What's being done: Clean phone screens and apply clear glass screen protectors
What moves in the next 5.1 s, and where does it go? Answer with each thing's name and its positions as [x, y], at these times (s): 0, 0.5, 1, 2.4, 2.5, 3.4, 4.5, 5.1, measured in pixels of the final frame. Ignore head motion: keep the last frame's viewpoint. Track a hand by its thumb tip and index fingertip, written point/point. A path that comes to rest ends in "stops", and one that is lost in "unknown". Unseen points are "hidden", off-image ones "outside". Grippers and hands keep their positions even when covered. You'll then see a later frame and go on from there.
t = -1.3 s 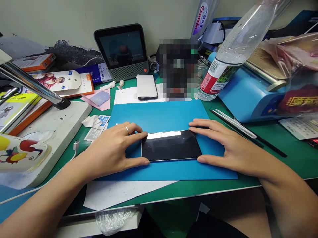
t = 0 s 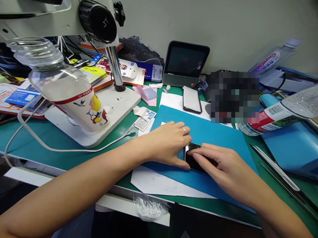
clear glass screen protector: [203, 159] [209, 163] stops
white cleaning wipe: [163, 124] [163, 124] [163, 124] [214, 155] [227, 158] [198, 162] [232, 174] [197, 156]
left hand: [190, 169]/[184, 146] [189, 170]/[188, 147] [192, 170]/[192, 148] [229, 188]/[225, 166] [246, 196]/[237, 170] [204, 207]/[212, 174] [244, 233]/[239, 182] [198, 198]/[208, 166]
right hand: [193, 152]/[193, 165] [219, 157]/[213, 165] [260, 176]/[244, 173] [273, 183]/[248, 174] [272, 183]/[247, 174] [273, 181]/[248, 172] [271, 180]/[248, 173] [270, 178]/[247, 172]

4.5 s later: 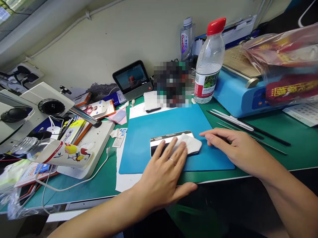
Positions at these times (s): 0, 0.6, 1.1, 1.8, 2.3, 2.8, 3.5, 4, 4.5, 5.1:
white cleaning wipe: [189, 143] [162, 144] [169, 134] [188, 147] [173, 150] [193, 145] [142, 135] hidden hidden hidden
left hand: [197, 186]/[189, 148] [164, 176]/[163, 149] [180, 161]/[172, 136] [190, 174]/[192, 151] [170, 171]/[178, 155] [185, 158]/[192, 147] [134, 129]/[137, 135] [146, 148]/[148, 134] [150, 161]/[150, 139] [151, 158]/[150, 139]
right hand: [204, 134]/[199, 137] [205, 133]/[199, 136] [204, 134]/[198, 136] [205, 134]/[198, 136] [204, 134]/[198, 135] [203, 133]/[205, 144] [200, 130]/[203, 141] [150, 138]/[148, 139] [146, 140]/[146, 142] [146, 137]/[147, 141]

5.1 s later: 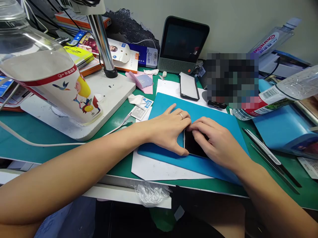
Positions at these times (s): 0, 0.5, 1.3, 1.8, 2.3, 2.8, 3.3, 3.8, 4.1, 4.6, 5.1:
clear glass screen protector: [197, 143] [195, 145] [192, 145] [201, 146] [200, 144] [200, 142] [200, 148] [211, 142] [205, 129] [196, 126] [206, 125]
white cleaning wipe: hidden hidden hidden hidden hidden hidden hidden [186, 133] [184, 122] [182, 121] [182, 128]
left hand: [188, 154]/[189, 132] [188, 154]/[190, 131] [188, 155]/[189, 133] [189, 156]/[191, 134] [190, 156]/[191, 133] [189, 156]/[191, 130] [195, 158]/[197, 135] [200, 157]/[206, 133] [198, 144]/[198, 121] [197, 127]/[191, 114] [197, 117]/[186, 125]
right hand: [193, 129]/[186, 133] [193, 128]/[187, 132] [192, 128]/[189, 132] [194, 128]/[190, 132] [195, 128]/[191, 132] [194, 128]/[191, 132] [198, 129]/[195, 134] [212, 126]/[203, 130] [241, 127]/[232, 120] [226, 140]/[222, 121] [252, 127]/[239, 126]

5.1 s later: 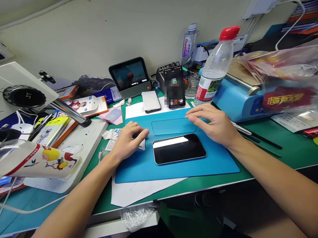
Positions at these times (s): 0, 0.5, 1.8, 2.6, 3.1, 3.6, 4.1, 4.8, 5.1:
clear glass screen protector: [173, 126] [174, 125] [186, 130] [185, 129] [187, 129] [187, 129] [182, 129] [177, 127] [175, 127]
white cleaning wipe: [141, 142] [140, 139] [220, 158] [186, 140] [203, 158] [174, 144] [210, 146] [171, 141] [205, 141]
left hand: [148, 129]/[147, 137] [137, 134]/[138, 133] [220, 203]/[215, 156] [188, 168]/[179, 138] [198, 197]/[193, 156] [174, 170]/[167, 142] [216, 175]/[202, 143] [180, 161]/[169, 139] [225, 169]/[205, 140]
right hand: [189, 117]/[184, 119] [195, 112]/[188, 115] [214, 118]/[191, 124] [214, 114]/[191, 122] [215, 114]/[193, 122] [213, 113]/[192, 122] [214, 111]/[193, 121] [202, 111]/[189, 119] [202, 111]/[189, 118]

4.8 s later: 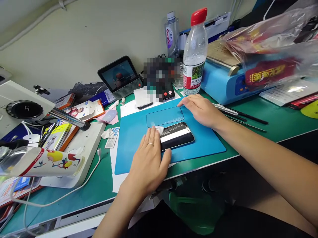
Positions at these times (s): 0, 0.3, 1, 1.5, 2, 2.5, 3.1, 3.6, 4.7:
clear glass screen protector: [165, 117] [163, 117] [164, 117] [163, 117] [164, 116] [161, 116] [157, 113] [154, 113] [151, 111]
white cleaning wipe: [158, 130] [190, 125] [157, 135] [186, 130] [145, 140] [142, 136] [139, 132] stops
left hand: [170, 148]/[160, 129] [211, 149]/[192, 125] [166, 152]/[157, 134] [202, 152]/[185, 129] [137, 144]/[144, 142] [140, 126]/[136, 133] [145, 127]/[138, 109] [155, 129]/[146, 109] [143, 122]/[137, 104]
right hand: [183, 98]/[177, 108] [183, 97]/[177, 107] [181, 98]/[177, 107] [179, 103]/[176, 106] [179, 106]/[175, 103] [164, 122]/[154, 105] [164, 117]/[151, 100] [161, 117]/[145, 95] [164, 80]/[163, 108]

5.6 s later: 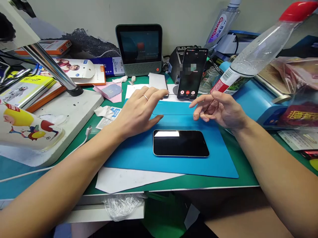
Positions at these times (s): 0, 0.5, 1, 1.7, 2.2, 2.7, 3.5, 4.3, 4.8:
clear glass screen protector: [180, 110] [181, 111] [176, 110] [180, 114] [180, 114] [193, 133] [186, 145] [182, 143] [182, 144]
left hand: [160, 113]/[168, 95] [168, 116]/[169, 102] [164, 116]/[169, 99] [167, 121]/[170, 106] [164, 119]/[169, 105] [172, 150]/[177, 118] [167, 164]/[171, 131] [161, 157]/[159, 134] [162, 155]/[161, 136]
right hand: [208, 91]/[191, 107] [203, 100]/[187, 105] [208, 100]/[190, 104] [205, 103]/[188, 105] [202, 108]/[187, 101] [211, 140]/[201, 113] [207, 152]/[204, 125] [204, 153]/[198, 128] [204, 156]/[198, 129]

